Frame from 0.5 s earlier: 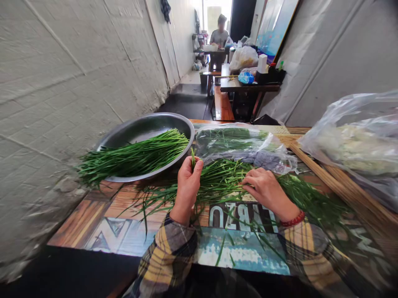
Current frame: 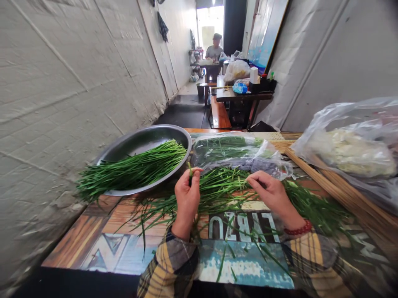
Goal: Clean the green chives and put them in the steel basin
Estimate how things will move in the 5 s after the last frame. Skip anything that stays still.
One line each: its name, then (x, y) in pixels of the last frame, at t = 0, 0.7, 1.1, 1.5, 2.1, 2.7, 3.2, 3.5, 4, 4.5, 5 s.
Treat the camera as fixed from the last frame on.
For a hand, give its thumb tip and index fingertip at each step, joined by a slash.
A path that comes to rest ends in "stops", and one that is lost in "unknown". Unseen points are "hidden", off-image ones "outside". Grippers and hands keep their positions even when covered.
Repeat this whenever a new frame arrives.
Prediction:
small bunch of green chives: (190, 176) (219, 190) (224, 194) (225, 192) (225, 191) (208, 175) (225, 191) stops
left hand: (198, 173)/(202, 173) (226, 190)/(220, 199) (229, 194)/(220, 202) (232, 193)/(230, 203) (231, 192)/(227, 203) (212, 177)/(210, 187) (232, 193)/(228, 197) (229, 192)/(220, 200) (226, 192)/(220, 199) (230, 192)/(224, 199) (231, 193)/(224, 198)
right hand: (249, 181)/(247, 186) (261, 172)/(259, 180) (238, 192)/(236, 189) (238, 187)/(237, 192) (242, 187)/(239, 181) (234, 200)/(237, 200) (239, 188)/(240, 190) (239, 187)/(236, 183) (257, 176)/(254, 174) (237, 188)/(237, 192) (241, 188)/(241, 184)

